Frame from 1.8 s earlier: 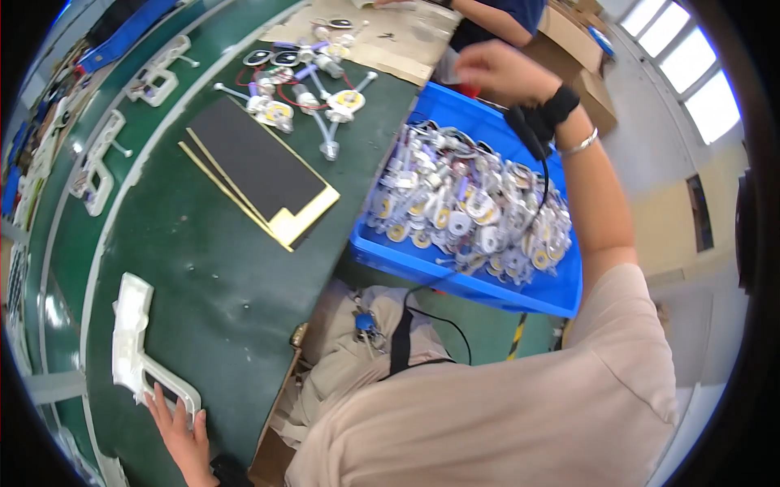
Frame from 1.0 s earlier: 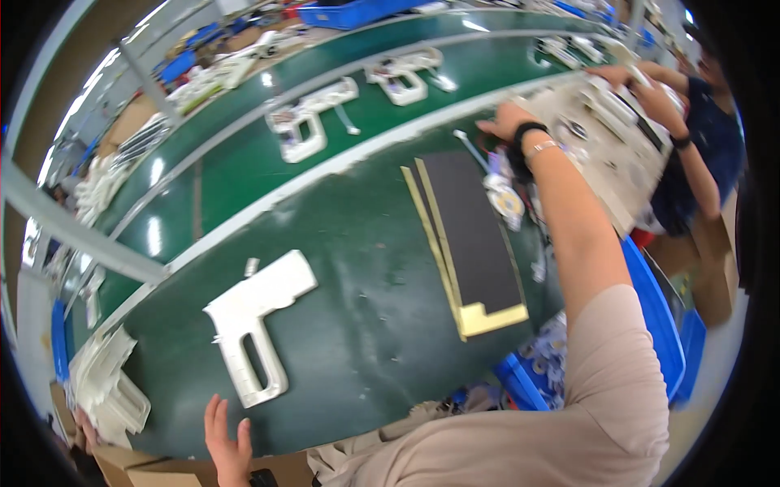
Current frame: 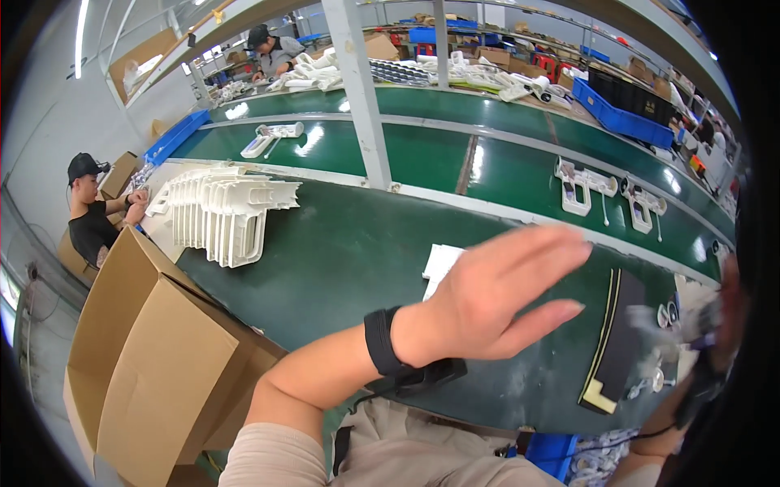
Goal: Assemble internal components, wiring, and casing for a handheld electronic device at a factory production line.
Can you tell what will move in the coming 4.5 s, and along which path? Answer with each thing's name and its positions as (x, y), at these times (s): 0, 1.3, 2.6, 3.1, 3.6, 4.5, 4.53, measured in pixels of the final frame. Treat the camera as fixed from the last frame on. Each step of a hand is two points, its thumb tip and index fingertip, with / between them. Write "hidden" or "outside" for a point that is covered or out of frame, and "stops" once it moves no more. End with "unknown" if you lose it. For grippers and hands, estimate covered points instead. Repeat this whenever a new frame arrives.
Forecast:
white pistol-shaped casing half: (441, 263) (441, 263) (441, 263) (441, 263) (453, 273) stops
wired motor, battery and tube assembly: (676, 329) (445, 280) (499, 317) (500, 278) (471, 265) stops
left hand: (562, 329)/(579, 243) (437, 141)/(441, 141) (554, 201)/(539, 173) (436, 246)/(443, 239) (417, 265)/(419, 240) stops

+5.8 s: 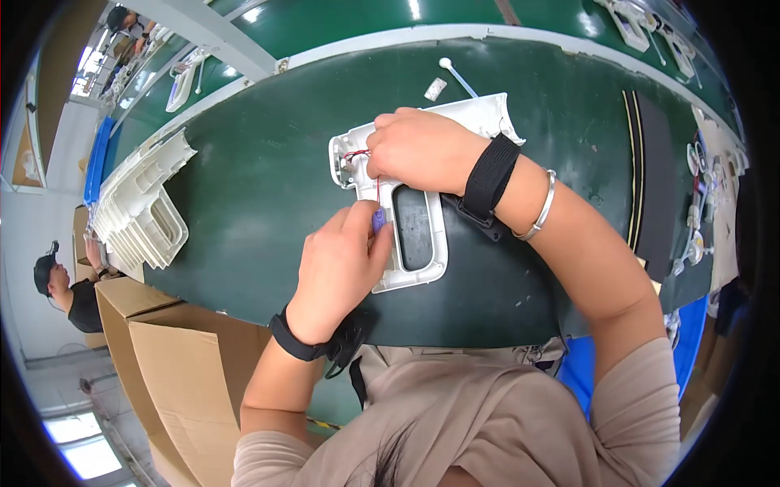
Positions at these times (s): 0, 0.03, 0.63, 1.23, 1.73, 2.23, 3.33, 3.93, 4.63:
white pistol-shaped casing half: (412, 192) (413, 194) (405, 212) (406, 211) (405, 216) (414, 217) (394, 203) (394, 203) (424, 214)
wired motor, battery and tube assembly: (369, 164) (370, 166) (366, 174) (363, 193) (371, 204) (360, 175) (361, 190) (479, 167) (411, 210)
left hand: (382, 228)/(375, 207) (382, 230)/(375, 208) (367, 230)/(363, 209) (369, 242)/(364, 227) (388, 252)/(379, 232) (373, 245)/(378, 213) (317, 133)/(346, 157) (470, 193)/(458, 183) (401, 232)/(393, 173)
right hand: (390, 171)/(392, 171) (391, 172)/(393, 172) (390, 185)/(391, 185) (377, 188)/(375, 189) (388, 194)/(391, 193) (398, 184)/(392, 180) (508, 238)/(524, 200) (481, 186)/(496, 142) (519, 151)/(540, 155)

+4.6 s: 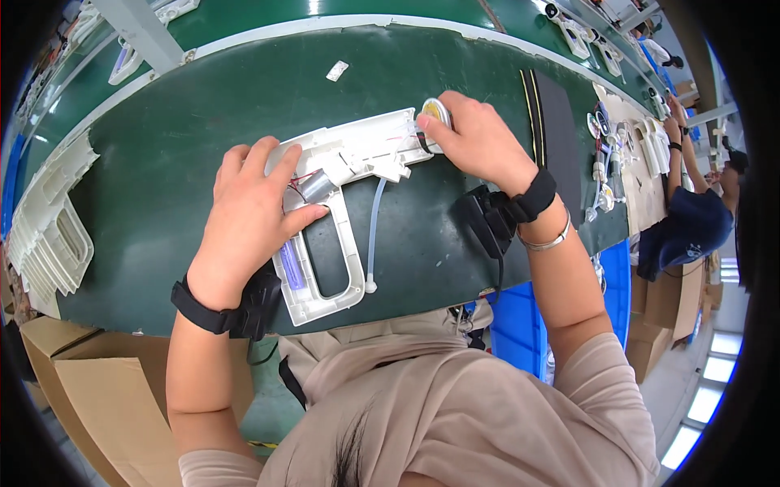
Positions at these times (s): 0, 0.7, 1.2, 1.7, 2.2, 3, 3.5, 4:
white pistol-shaped casing half: (331, 185) (334, 180) (336, 177) (320, 185) (323, 187) (328, 234) (327, 202) (333, 208)
wired motor, battery and tube assembly: (317, 186) (322, 185) (324, 184) (319, 177) (314, 163) (394, 132) (383, 155) (376, 162)
right hand: (421, 120)/(441, 125) (411, 110)/(430, 116) (407, 119)/(430, 120) (377, 149)/(394, 113) (369, 174)/(369, 164) (419, 127)/(398, 114) (411, 165)/(403, 152) (409, 186)/(389, 160)

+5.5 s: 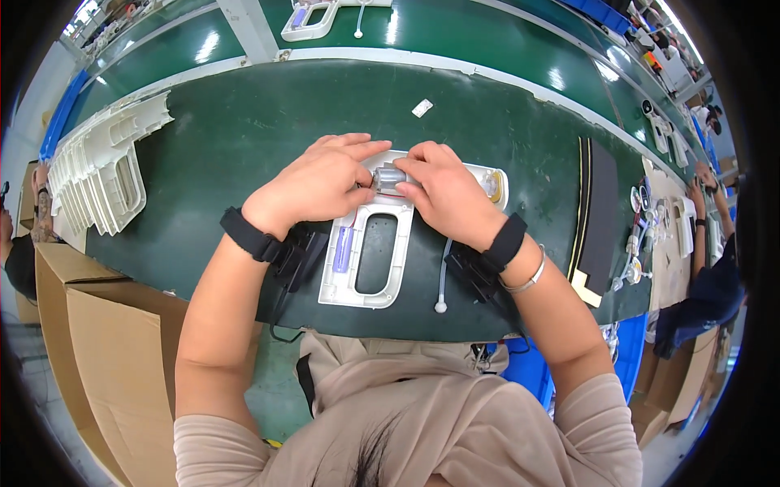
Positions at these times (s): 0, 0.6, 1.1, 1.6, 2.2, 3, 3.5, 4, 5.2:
white pistol-shaped casing half: (388, 207) (394, 209) (383, 189) stops
wired motor, battery and tube assembly: (389, 179) (407, 181) (395, 170) stops
small black foam pad: hidden hidden hidden hidden hidden (593, 286) (578, 277) (640, 285) (381, 161)
left hand: (362, 191)/(366, 180) (396, 198)/(412, 155) (354, 178)/(357, 104) (550, 322)/(576, 282) (576, 257)/(566, 248) (592, 258)/(590, 270) (581, 262)/(579, 265) (571, 278)/(560, 256) (390, 306)/(383, 262)
right hand: (405, 188)/(402, 167) (437, 222)/(432, 205) (501, 280)/(507, 260) (579, 289)/(593, 277) (578, 300)/(588, 286) (582, 293)/(603, 286) (577, 295)/(587, 280) (633, 290)/(645, 271) (399, 172)/(391, 161)

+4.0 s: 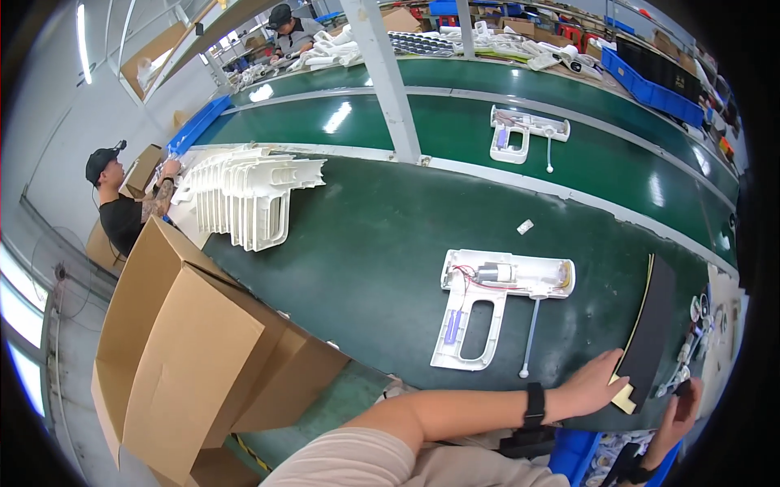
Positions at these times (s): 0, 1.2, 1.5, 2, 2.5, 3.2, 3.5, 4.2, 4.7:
black foam sheet with yellow backing: (646, 329) (649, 316) (649, 316) (651, 335) (646, 328) (653, 326) (652, 335) (626, 320) (626, 320)
small black foam pad: (684, 393) (494, 263) stops
small black foam pad: hidden hidden hidden hidden hidden (647, 398) (617, 385) (471, 313) (467, 316)
left hand: (619, 379)/(616, 361) (471, 372)/(477, 337) (465, 378)/(468, 343) (584, 427)/(612, 398) (598, 431)/(619, 396) (604, 430)/(622, 398) (605, 434)/(626, 402) (459, 389)/(469, 367) (463, 383)/(471, 362)
right hand: (677, 399)/(691, 379) (506, 275)/(502, 266) (538, 305)/(541, 281) (646, 391)/(652, 397) (631, 395)/(643, 390) (641, 409)/(650, 391) (683, 403)/(691, 387) (483, 325)/(470, 315) (473, 343)/(465, 330)

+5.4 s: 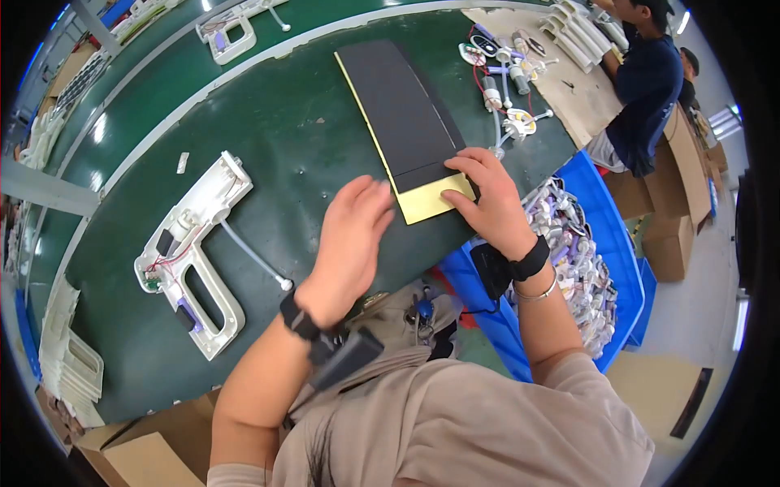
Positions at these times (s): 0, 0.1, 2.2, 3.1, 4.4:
black foam sheet with yellow backing: (400, 125) (407, 119) (399, 110) (399, 110) (420, 100)
left hand: (381, 197)/(363, 173) (384, 172)/(385, 168) (189, 372)/(175, 363) (193, 348)/(177, 345) (445, 138)/(437, 135)
right hand: (450, 192)/(452, 166) (452, 194)/(454, 167) outside (465, 57)/(446, 43) (450, 175)/(468, 153)

